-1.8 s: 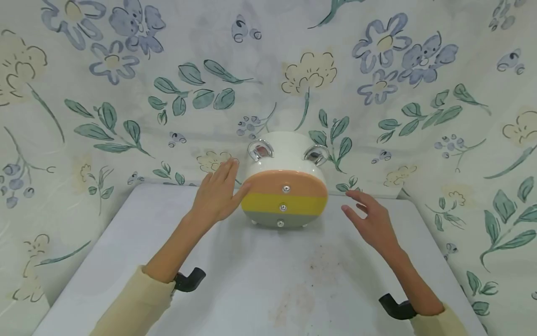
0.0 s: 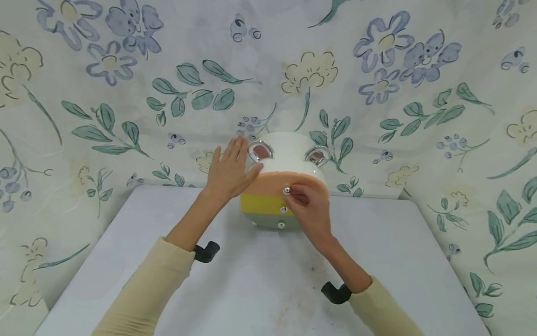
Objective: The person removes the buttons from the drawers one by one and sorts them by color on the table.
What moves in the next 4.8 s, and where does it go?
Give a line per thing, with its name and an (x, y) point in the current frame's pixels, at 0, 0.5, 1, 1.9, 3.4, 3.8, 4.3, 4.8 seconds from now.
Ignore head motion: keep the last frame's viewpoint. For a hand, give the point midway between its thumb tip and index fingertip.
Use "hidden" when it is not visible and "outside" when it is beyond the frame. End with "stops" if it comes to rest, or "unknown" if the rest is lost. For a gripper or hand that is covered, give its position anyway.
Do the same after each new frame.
orange drawer: (284, 185) (284, 185) (284, 193) (286, 213) (284, 221) stops
right hand: (272, 192) (271, 191) (271, 200) (272, 227) (270, 242) (273, 242) (291, 208) (267, 191)

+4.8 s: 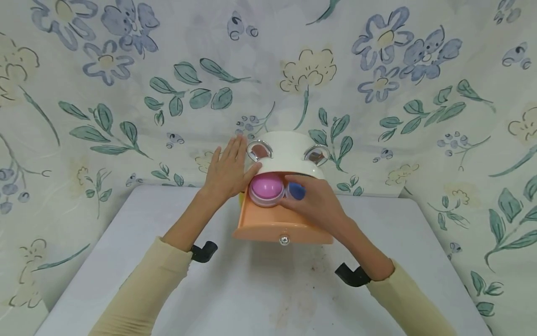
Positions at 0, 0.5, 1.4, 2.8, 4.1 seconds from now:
pink button: (267, 189) (265, 190) (267, 191) (270, 193) (361, 186)
right hand: (266, 190) (255, 190) (253, 191) (261, 193) (352, 187)

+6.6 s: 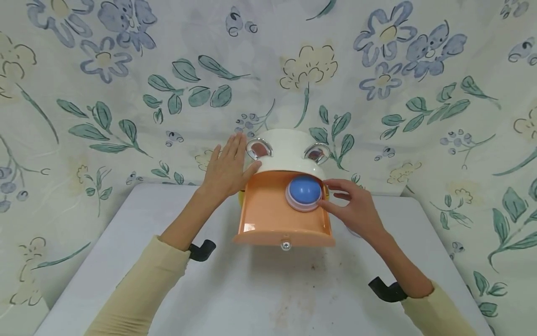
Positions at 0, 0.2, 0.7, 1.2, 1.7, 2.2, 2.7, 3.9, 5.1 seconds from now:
blue button: (305, 192) (305, 192) (304, 192) (303, 191) (303, 191) (301, 194) (300, 194) (367, 194) (393, 224)
right hand: (307, 193) (299, 193) (293, 195) (295, 193) (294, 194) (292, 194) (291, 194) (359, 194) (383, 223)

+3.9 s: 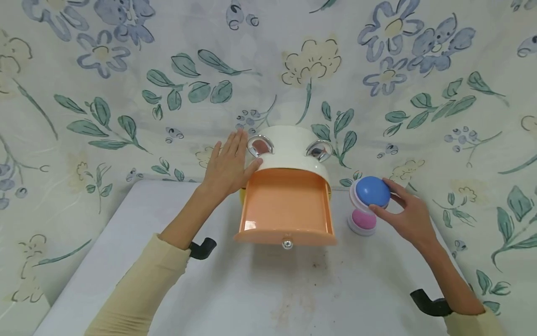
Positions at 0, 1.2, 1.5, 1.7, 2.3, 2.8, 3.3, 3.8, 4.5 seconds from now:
blue button: (371, 193) (396, 223) stops
right hand: (361, 193) (385, 221) (382, 221) (382, 221) (377, 207) (348, 219) (286, 252) (273, 247) (271, 227)

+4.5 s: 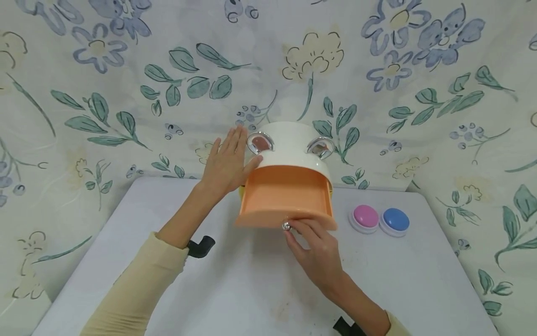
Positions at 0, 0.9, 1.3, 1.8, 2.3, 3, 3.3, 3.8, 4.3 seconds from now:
orange drawer: (285, 208) (286, 183) (286, 179) stops
yellow drawer: hidden (281, 201) (281, 201) (281, 201) (284, 199) (286, 205) (285, 213) (285, 226) (286, 232)
right hand: (271, 226) (273, 192) (273, 186) (274, 200) (270, 204) (272, 215) (271, 228) (271, 251) (271, 261)

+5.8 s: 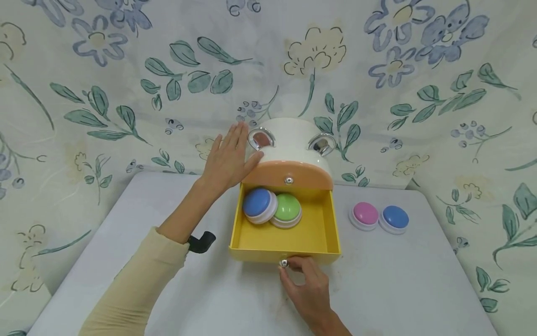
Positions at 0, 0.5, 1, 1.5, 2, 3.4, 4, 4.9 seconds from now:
blue button: (259, 204) (259, 204) (259, 204) (255, 206) (254, 205) (352, 210) (400, 237) (401, 248)
right hand: (270, 263) (280, 255) (258, 208) (243, 205) (243, 203) (345, 211) (391, 237) (392, 248)

